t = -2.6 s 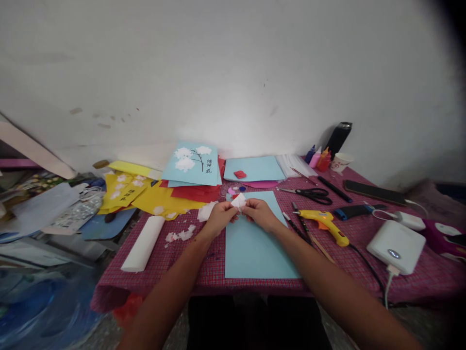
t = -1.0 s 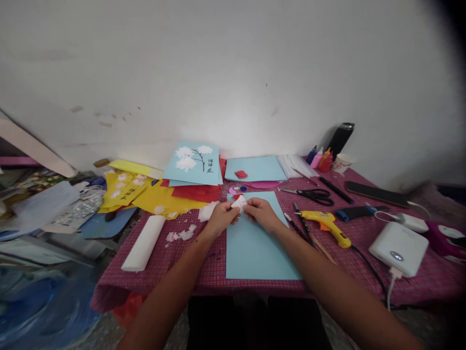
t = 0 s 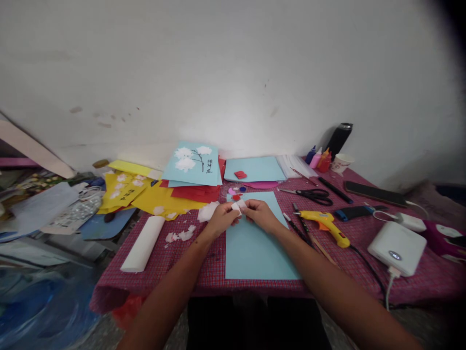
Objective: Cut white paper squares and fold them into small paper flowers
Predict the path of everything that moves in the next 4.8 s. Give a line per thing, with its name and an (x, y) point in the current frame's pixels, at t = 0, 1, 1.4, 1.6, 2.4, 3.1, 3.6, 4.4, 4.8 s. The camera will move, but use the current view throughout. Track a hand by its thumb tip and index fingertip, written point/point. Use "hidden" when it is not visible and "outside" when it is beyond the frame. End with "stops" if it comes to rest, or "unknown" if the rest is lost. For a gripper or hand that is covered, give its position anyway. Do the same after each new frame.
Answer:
left hand: (239, 213)/(240, 215) (238, 210)/(240, 213) (236, 211)/(238, 214) (236, 211)/(237, 214) (233, 211)/(234, 214) (232, 210)/(232, 214) (230, 203)/(230, 207) (234, 202)/(233, 207) (237, 204)/(235, 211)
right hand: (242, 208)/(243, 213) (243, 208)/(245, 214) (243, 209)/(245, 215) (243, 209)/(245, 215) (245, 210)/(247, 215) (249, 206)/(251, 210) (254, 202)/(255, 205) (249, 205)/(247, 204) (246, 205)/(244, 206)

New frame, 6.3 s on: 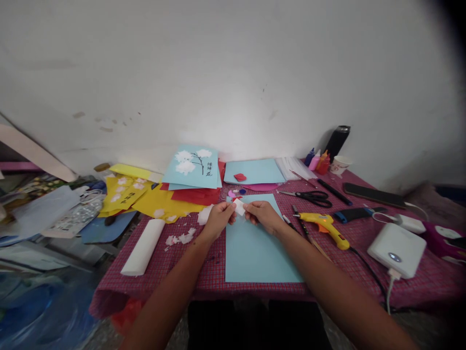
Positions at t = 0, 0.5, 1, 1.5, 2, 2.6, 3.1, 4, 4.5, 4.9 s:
left hand: (235, 205)/(235, 212) (239, 209)/(237, 216) (238, 208)/(237, 215) (240, 208)/(238, 217) (241, 210)/(237, 217) (240, 213)/(236, 217) stops

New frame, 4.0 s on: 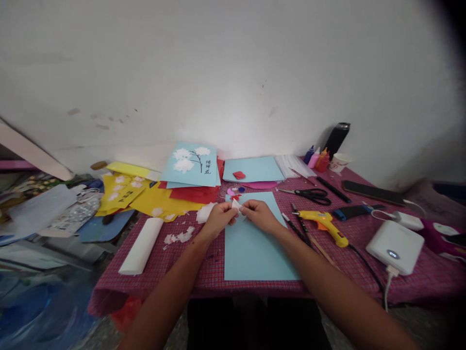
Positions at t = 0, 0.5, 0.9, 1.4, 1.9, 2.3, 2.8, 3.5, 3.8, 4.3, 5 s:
right hand: (242, 209)/(244, 214) (245, 207)/(247, 212) (244, 208)/(247, 213) (244, 208)/(248, 213) (246, 207)/(250, 212) (249, 206)/(251, 210) (252, 203)/(251, 207) (252, 205)/(253, 206) (244, 217)/(245, 215) (243, 204)/(241, 204) (243, 204)/(244, 209)

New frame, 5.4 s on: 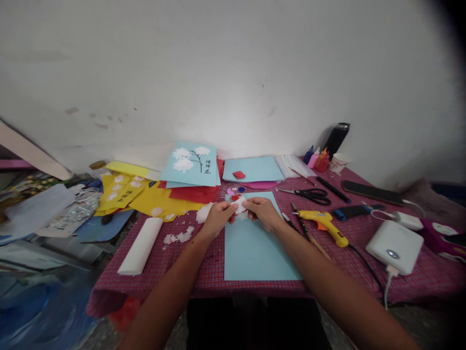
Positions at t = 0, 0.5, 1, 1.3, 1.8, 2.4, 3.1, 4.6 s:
left hand: (237, 205)/(236, 213) (238, 206)/(234, 215) (240, 213)/(236, 218) (240, 209)/(239, 215) (234, 203)/(235, 207) (237, 207)/(237, 207) (234, 206)/(235, 203) (233, 205)/(238, 200)
right hand: (244, 202)/(244, 208) (243, 208)/(245, 209) (240, 209)/(242, 213) (243, 205)/(244, 211) (243, 204)/(243, 210) (240, 210)/(242, 212) (246, 209)/(246, 211) (251, 210)/(248, 206)

